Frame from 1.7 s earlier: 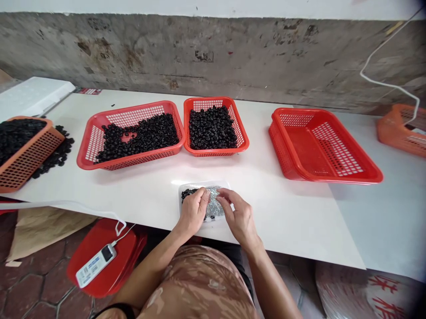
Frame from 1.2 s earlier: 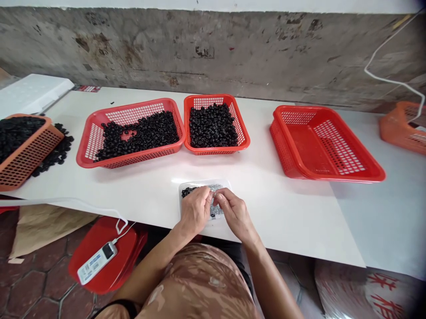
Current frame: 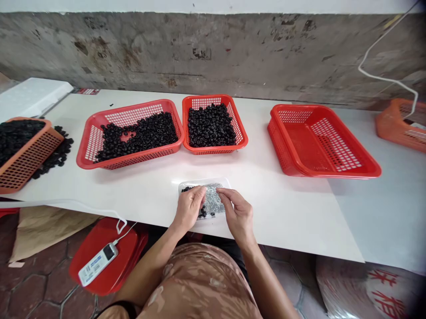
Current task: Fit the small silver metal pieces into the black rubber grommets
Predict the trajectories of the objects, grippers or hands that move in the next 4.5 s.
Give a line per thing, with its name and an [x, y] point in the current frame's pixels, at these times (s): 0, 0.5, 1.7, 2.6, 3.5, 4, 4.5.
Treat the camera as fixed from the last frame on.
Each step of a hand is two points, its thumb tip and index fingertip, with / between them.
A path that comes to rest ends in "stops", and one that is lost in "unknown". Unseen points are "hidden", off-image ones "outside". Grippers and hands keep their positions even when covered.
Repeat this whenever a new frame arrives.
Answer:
small silver metal piece: [217, 190] [214, 194] [217, 196] [213, 198] [219, 199] [214, 200] [205, 201]
left hand: [204, 186]/[202, 203] [215, 199]/[214, 200] [215, 196]/[214, 200] [213, 195]/[210, 204] [190, 200]/[192, 204] [199, 197]/[203, 194] [200, 197]/[206, 194]
right hand: [220, 195]/[215, 191] [218, 198]/[213, 193] [219, 195]/[215, 206] [218, 201]/[213, 201] [223, 200]/[219, 198] [218, 202]/[213, 200] [209, 202]/[204, 204]

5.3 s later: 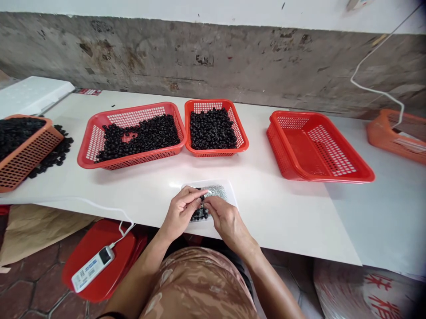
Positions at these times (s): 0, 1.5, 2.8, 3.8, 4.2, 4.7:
black rubber grommet: [202, 198] [192, 193] [204, 202] stops
left hand: [200, 199]/[208, 190] [192, 194]/[190, 191] [206, 200]/[207, 202] [205, 200]/[209, 202] [204, 201]/[204, 190] [207, 200]/[205, 191]
right hand: [208, 202]/[203, 209] [207, 198]/[202, 199] stops

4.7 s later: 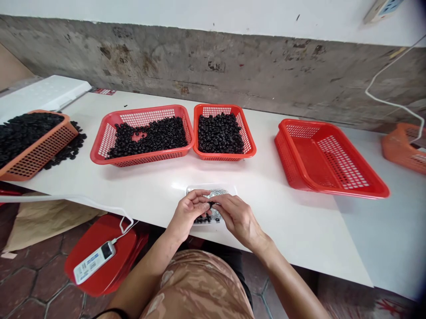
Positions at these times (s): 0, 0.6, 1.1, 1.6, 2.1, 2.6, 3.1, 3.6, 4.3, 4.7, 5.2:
black rubber grommet: [210, 205] [217, 206] [218, 212] [219, 210] [216, 206] [214, 206] stops
left hand: [212, 203]/[210, 194] [217, 204]/[220, 204] [220, 213]/[220, 211] [222, 210]/[220, 207] [219, 205]/[219, 207] [214, 204]/[215, 212] [217, 205]/[216, 209] [213, 205]/[215, 208] [212, 207]/[209, 198] stops
right hand: [216, 206]/[208, 200] [217, 208]/[215, 199] [223, 213]/[215, 206] [222, 212]/[216, 203] [212, 206]/[212, 193] [211, 206]/[210, 194] [210, 209]/[207, 195] [216, 209]/[208, 202] [217, 208]/[209, 202] [217, 210]/[208, 203] [216, 211]/[211, 200]

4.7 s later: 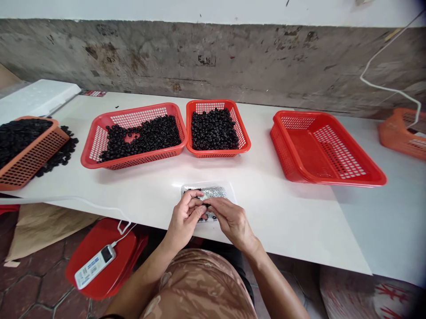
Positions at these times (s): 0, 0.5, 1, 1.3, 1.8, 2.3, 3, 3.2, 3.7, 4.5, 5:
black rubber grommet: [206, 206] [207, 205] [206, 206] [207, 206] [205, 205] [206, 209] [205, 207] [208, 208] [211, 210] stops
left hand: [207, 205]/[204, 197] [208, 204]/[203, 197] [208, 204]/[207, 201] [209, 205]/[208, 209] [206, 205]/[204, 210] [205, 208]/[204, 214] [206, 208]/[212, 212] [208, 209]/[215, 210] [213, 210]/[217, 218] [211, 206]/[213, 218] [215, 215]/[217, 209]
right hand: [212, 208]/[201, 202] [211, 210]/[204, 200] [207, 209]/[204, 198] [205, 211]/[204, 198] [201, 208]/[200, 198] [200, 212]/[197, 198] [201, 212]/[200, 197] [204, 213]/[203, 199] [207, 216]/[204, 204] [209, 216]/[206, 204] [210, 221]/[205, 203]

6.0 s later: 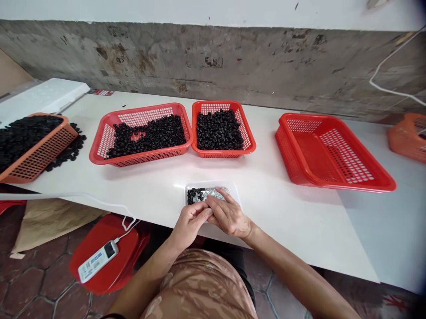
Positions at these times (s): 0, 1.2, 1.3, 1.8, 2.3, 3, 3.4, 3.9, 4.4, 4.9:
black rubber grommet: hidden hidden hidden hidden hidden hidden [200, 194] [207, 197] [207, 204] [204, 198]
small silver metal piece: hidden hidden hidden hidden hidden hidden [213, 191] [211, 196] [212, 201] [207, 197]
left hand: [213, 209]/[218, 214] [190, 195]/[193, 193] [192, 194]/[195, 194] [193, 195]/[195, 199] [195, 194]/[197, 196] [197, 194]/[199, 197] [203, 194]/[203, 194] [213, 201]/[208, 198] [209, 205]/[208, 200] [206, 201]/[205, 189]
right hand: [206, 218]/[204, 201] [243, 169]/[240, 167] [242, 170]/[238, 169] [230, 178]/[227, 178] [217, 187]/[215, 189] [212, 193]/[211, 195] [214, 191]/[216, 192] [212, 195]/[215, 197] [214, 199]/[216, 201] [208, 199]/[208, 199]

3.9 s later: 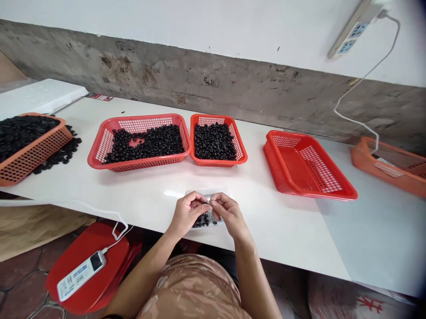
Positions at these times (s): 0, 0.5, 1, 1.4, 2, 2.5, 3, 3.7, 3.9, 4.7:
black rubber grommet: [206, 203] [206, 209] [203, 204] [202, 205] [187, 200] [195, 198] [204, 201] stops
left hand: [212, 206]/[206, 204] [208, 210]/[206, 205] [205, 206]/[204, 195] [205, 204]/[204, 200] [187, 200]/[186, 197] [195, 198]/[197, 200] [206, 200]/[208, 203] [206, 201]/[208, 198] [206, 202]/[205, 191] [206, 200]/[202, 193]
right hand: [212, 200]/[213, 203] [214, 204]/[214, 207] [207, 204]/[206, 205] [207, 213]/[201, 204] [204, 201]/[202, 203] [202, 201]/[201, 198] [206, 203]/[200, 197] [212, 199]/[206, 196] [211, 199]/[205, 196] [206, 204]/[201, 194]

